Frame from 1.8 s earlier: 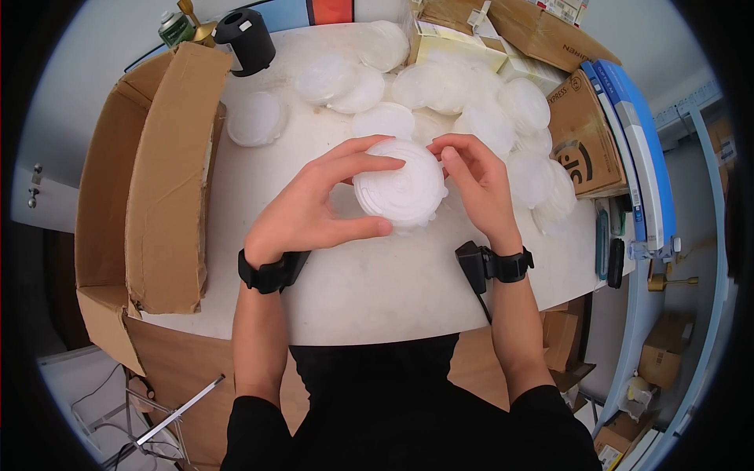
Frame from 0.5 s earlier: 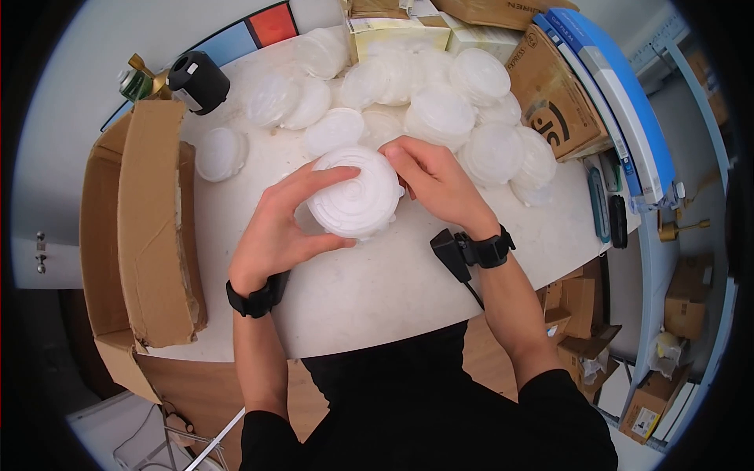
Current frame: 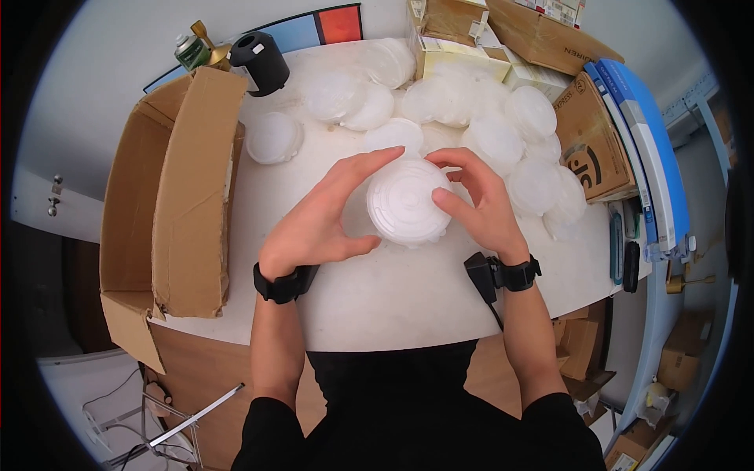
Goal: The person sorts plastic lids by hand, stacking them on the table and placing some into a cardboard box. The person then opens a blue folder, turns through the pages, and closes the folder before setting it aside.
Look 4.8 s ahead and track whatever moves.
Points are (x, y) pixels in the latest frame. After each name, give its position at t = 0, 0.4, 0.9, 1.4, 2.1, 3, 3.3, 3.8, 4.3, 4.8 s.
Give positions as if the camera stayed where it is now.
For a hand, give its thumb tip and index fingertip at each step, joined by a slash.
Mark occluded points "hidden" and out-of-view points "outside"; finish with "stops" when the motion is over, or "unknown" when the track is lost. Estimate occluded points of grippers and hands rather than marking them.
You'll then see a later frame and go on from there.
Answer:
clear plastic lid: hidden (358, 211) (353, 203) (347, 192) (333, 183) (392, 195) hidden hidden hidden hidden
left hand: (374, 245)/(402, 157) (351, 237)/(372, 175) (348, 232)/(362, 170) (348, 217)/(349, 161) (335, 178)/(334, 142) (377, 183)/(392, 153) (411, 223)/(414, 161) (417, 250)/(422, 173) (415, 251)/(421, 180) (415, 249)/(423, 183)
right hand: (436, 190)/(428, 164) (430, 216)/(413, 201) (428, 213)/(415, 200) (429, 212)/(416, 197) (428, 217)/(415, 197) (406, 253)/(397, 182) (415, 245)/(405, 181) (483, 147)/(481, 139) (532, 143)/(536, 142) (492, 156)/(508, 140)

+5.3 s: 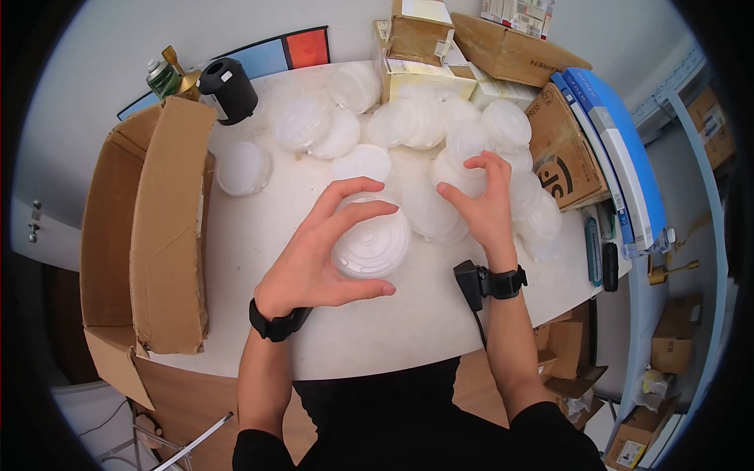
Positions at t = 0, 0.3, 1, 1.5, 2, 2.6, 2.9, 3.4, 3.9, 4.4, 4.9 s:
stack of translucent plastic lids: (371, 239) (371, 236) (374, 234) (371, 233) (365, 241) (371, 218) (369, 222) (374, 226) (375, 230) (373, 229) (376, 224)
short stack of translucent plastic lids: (462, 172) (471, 168) (446, 168) (432, 174) (350, 211) (383, 207) hidden hidden hidden hidden hidden
clear plastic lid: hidden hidden hidden hidden hidden hidden hidden hidden (424, 178) (428, 189) (442, 164)
left hand: (386, 284)/(395, 213) (384, 285)/(391, 211) (387, 279)/(389, 192) (387, 278)/(389, 187) (393, 285)/(359, 156) (378, 274)/(359, 177) (373, 276)/(357, 179) (376, 279)/(370, 188) (374, 285)/(371, 194) (373, 283)/(367, 191) (377, 281)/(369, 188)
right hand: (444, 188)/(467, 166) (449, 185)/(471, 162) (459, 178)/(462, 146) (471, 181)/(451, 149) (399, 271)/(402, 206) (383, 282)/(407, 161) (387, 279)/(397, 170) (404, 249)/(404, 170) (441, 180)/(440, 171) (426, 212)/(429, 186) (444, 187)/(442, 163)

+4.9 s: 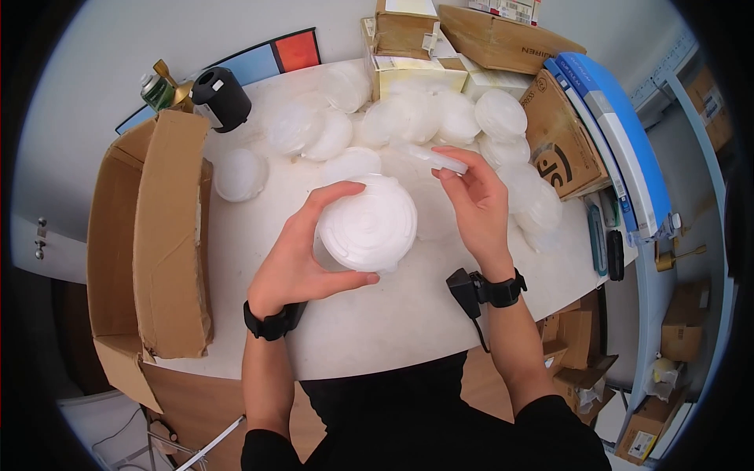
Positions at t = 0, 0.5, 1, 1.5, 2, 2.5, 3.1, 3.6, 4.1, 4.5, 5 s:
clear plastic lid: (432, 159) (372, 209) hidden hidden hidden hidden hidden hidden hidden hidden hidden
clear plastic lid: hidden hidden hidden hidden (436, 204) (433, 197) (451, 186) (379, 212) hidden hidden hidden
left hand: (372, 281)/(358, 188) (378, 278)/(351, 163) (370, 276)/(348, 164) (359, 246)/(358, 189) (359, 250)/(358, 186) (369, 260)/(356, 180) (371, 262)/(357, 184) (372, 270)/(337, 166) (367, 282)/(311, 162) (377, 281)/(306, 160) (376, 281)/(308, 161)
right hand: (437, 182)/(433, 158) (413, 243)/(387, 213) (400, 259)/(385, 220) (402, 241)/(391, 201) (422, 206)/(429, 178) (424, 208)/(426, 172) (487, 175)/(473, 160) (412, 245)/(399, 206) (393, 276)/(394, 201) (389, 276)/(398, 197) (389, 280)/(401, 179)

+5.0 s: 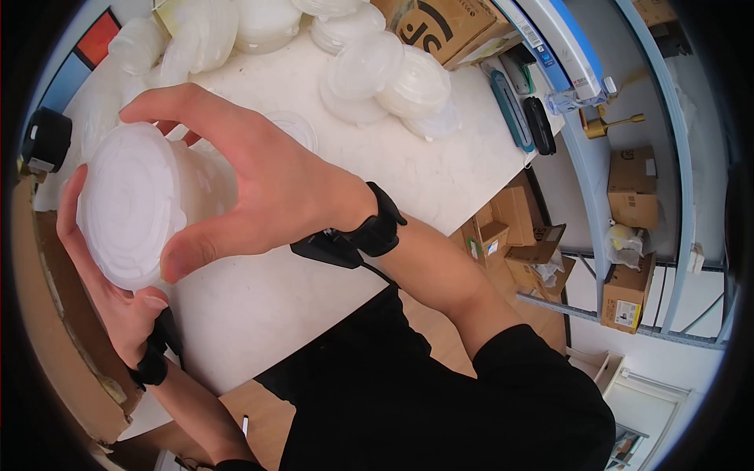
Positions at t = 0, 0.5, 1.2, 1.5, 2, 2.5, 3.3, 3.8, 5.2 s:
stack of translucent plastic lids: (147, 208) (140, 208) (133, 217) (133, 217) (133, 212) (138, 205) (167, 214) (197, 212) (182, 200)
left hand: (160, 297)/(76, 172) (172, 293)/(83, 159) (194, 300)/(81, 174) (197, 298)/(87, 172) (167, 294)/(117, 183) (125, 232)/(108, 153) (139, 237)/(78, 179) (229, 258)/(149, 132) unknown
right hand: (181, 283)/(136, 134) (187, 283)/(130, 138) (192, 295)/(133, 124) (191, 295)/(127, 136) (177, 273)/(123, 190) (160, 210)/(136, 120) (177, 137)/(169, 148) (180, 139)/(169, 149) (176, 164)/(172, 146)

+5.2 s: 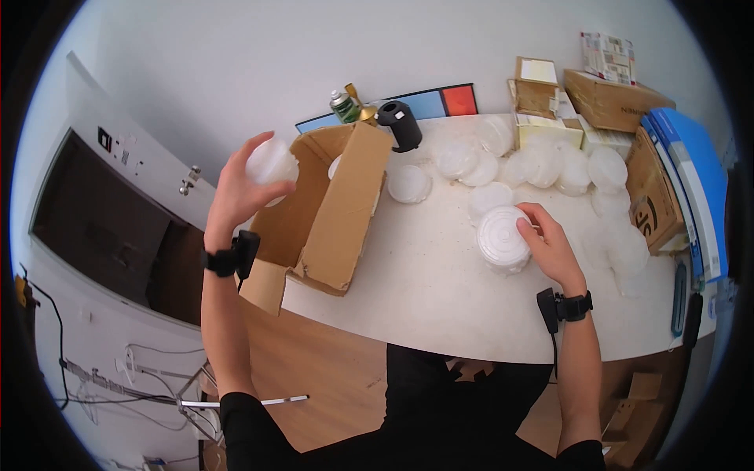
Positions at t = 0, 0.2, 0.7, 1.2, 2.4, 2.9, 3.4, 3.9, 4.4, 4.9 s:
stack of translucent plastic lids: (505, 238) (507, 239) (502, 244) (500, 244) (497, 261) (496, 254) (482, 243) (302, 132) (301, 198) (324, 203)
short stack of translucent plastic lids: (272, 168) (274, 165) (310, 151) (331, 149) (333, 156) stops
left hand: (288, 187)/(270, 134) (292, 177)/(276, 137) (329, 164)/(311, 135) (346, 146)/(328, 139) (498, 263)/(497, 211) (500, 251)/(500, 222) (481, 230)/(484, 206) (298, 112)/(298, 112) (303, 183)/(301, 172) (323, 200)/(331, 187)
right hand: (518, 222)/(514, 212) (513, 230)/(511, 211) (506, 243)/(509, 213) (504, 245)/(505, 218) (499, 277)/(499, 215) (499, 265)/(500, 215) (523, 228)/(514, 200) (519, 219)/(514, 208) stops

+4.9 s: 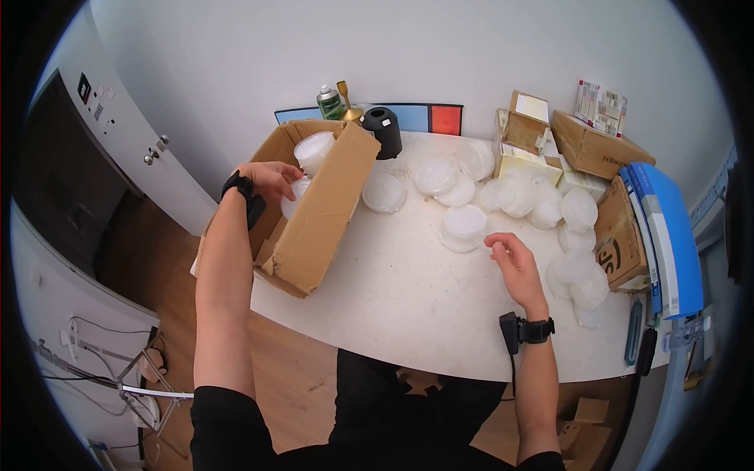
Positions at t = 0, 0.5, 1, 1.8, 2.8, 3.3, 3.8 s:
translucent white plastic lid: (464, 223) (464, 223) (464, 223) (476, 239) (469, 249) (474, 262) (473, 257)
left hand: (295, 195)/(304, 182) (301, 183)/(283, 173) (466, 261)/(476, 231) (474, 262)/(484, 227) (454, 255)/(460, 239) (444, 260)/(447, 236) (449, 275)/(458, 232)
right hand: (494, 244)/(487, 240) (495, 244)/(487, 242) (495, 243)/(486, 240) (494, 246)/(488, 239) (484, 259)/(488, 253) stops

